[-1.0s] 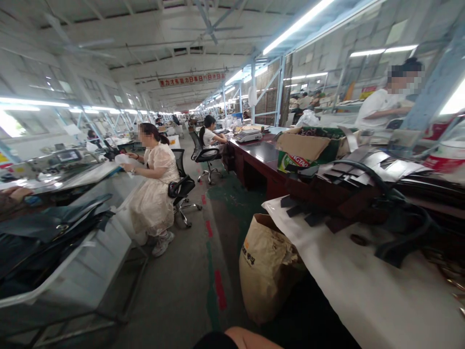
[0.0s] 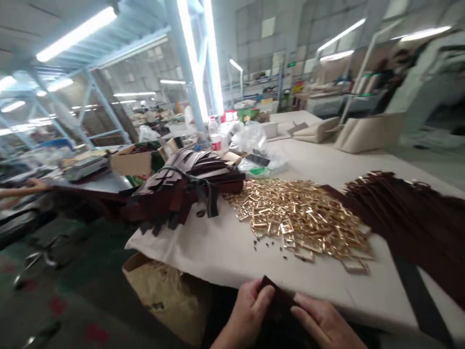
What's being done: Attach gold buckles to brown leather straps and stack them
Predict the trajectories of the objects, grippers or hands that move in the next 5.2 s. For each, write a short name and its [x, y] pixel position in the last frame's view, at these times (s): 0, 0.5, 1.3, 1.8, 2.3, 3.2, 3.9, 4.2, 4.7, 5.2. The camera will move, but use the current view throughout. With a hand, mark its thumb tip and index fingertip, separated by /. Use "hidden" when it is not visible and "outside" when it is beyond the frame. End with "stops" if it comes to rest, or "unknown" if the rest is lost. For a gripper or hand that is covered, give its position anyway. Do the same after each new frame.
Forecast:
brown leather strap: [282, 302] [316, 269] [319, 275] [293, 289] [283, 290] [291, 284] [292, 287] [289, 288] [286, 291] [286, 294]
gold buckle: hidden hidden [238, 226] [251, 251] [257, 267] [283, 273] [288, 280] [282, 280] [281, 283] [279, 285]
left hand: [275, 284]/[282, 298] [242, 224]/[245, 222] [236, 219]/[234, 225] [246, 245]/[242, 249] [255, 261]/[253, 267] [280, 278]/[259, 242] [287, 285]/[284, 272] [280, 275]/[279, 274] [280, 281]/[276, 274] [276, 276]/[270, 271]

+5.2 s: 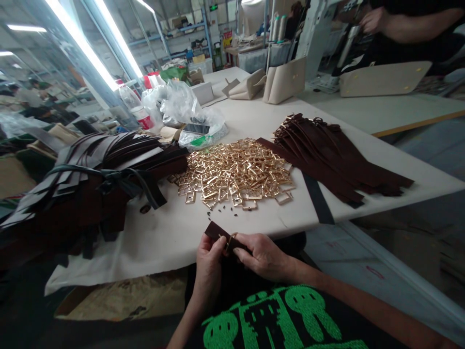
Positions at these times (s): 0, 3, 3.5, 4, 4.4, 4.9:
brown leather strap: [236, 246] hidden hidden [207, 189] [219, 191] [225, 186]
gold buckle: [230, 242] hidden hidden [220, 232] [222, 227] [227, 225]
dark leather keeper loop: hidden hidden hidden [210, 218] [220, 205] [227, 201]

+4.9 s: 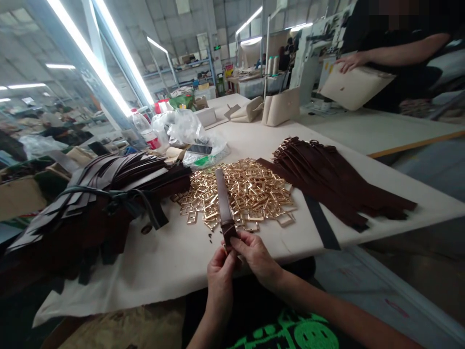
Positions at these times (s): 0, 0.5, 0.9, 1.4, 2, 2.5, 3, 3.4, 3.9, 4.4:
gold buckle: [227, 249] [241, 243] [240, 245] [238, 251] stops
dark leather keeper loop: [146, 229] [146, 229] [164, 233] [192, 239] [219, 240] [225, 240] [227, 239] [230, 237] [228, 238] [232, 241]
left hand: [235, 248]/[236, 253] [198, 244]/[204, 246] [147, 229]/[146, 230] [192, 238]/[189, 233] [221, 238]/[221, 234] [222, 239]/[220, 234] [224, 239]/[222, 234] [229, 239]/[228, 234] [224, 241]/[222, 239] [229, 245]/[231, 242]
right hand: [229, 238]/[228, 245] [237, 227]/[236, 228] [235, 230]/[236, 230] [232, 239]/[232, 241] [231, 241]/[230, 243] [231, 242]/[231, 246] [231, 245]/[233, 250] [231, 243]/[234, 247] stops

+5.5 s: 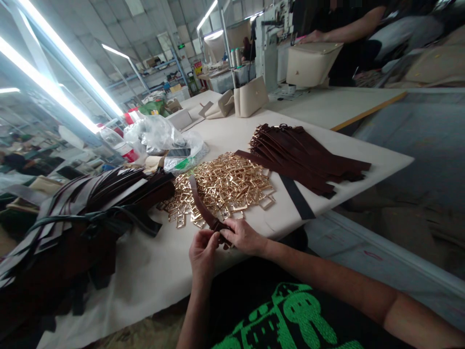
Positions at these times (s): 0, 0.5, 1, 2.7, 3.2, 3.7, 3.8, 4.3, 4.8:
brown leather strap: [203, 210] [199, 217] [200, 218] [298, 144] hidden hidden hidden hidden hidden
brown leather strap: [268, 165] [268, 165] [268, 165] [268, 165] [276, 164] [270, 171] [262, 201] [262, 253] [247, 261]
left hand: [219, 234]/[215, 237] [207, 221]/[215, 220] [215, 227]/[218, 224] unknown
right hand: [219, 232]/[221, 236] [220, 233]/[210, 226] [223, 234]/[216, 230] [274, 126]/[269, 130] [262, 163]/[262, 160] [258, 172]/[258, 176] [255, 200]/[257, 204] [268, 250]/[252, 244] [264, 260]/[249, 255]

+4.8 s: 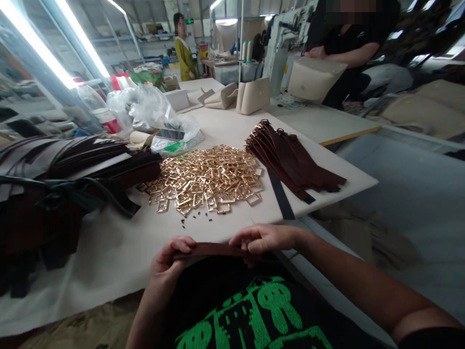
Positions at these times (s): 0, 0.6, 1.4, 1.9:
brown leather strap: [232, 251] [221, 253] stops
left hand: [187, 255]/[186, 256] [209, 258]/[209, 258] [207, 252]/[196, 233] [209, 249]/[197, 229]
right hand: [247, 252]/[231, 247] [229, 269]/[214, 240] [225, 266]/[219, 243] [220, 254]/[215, 241]

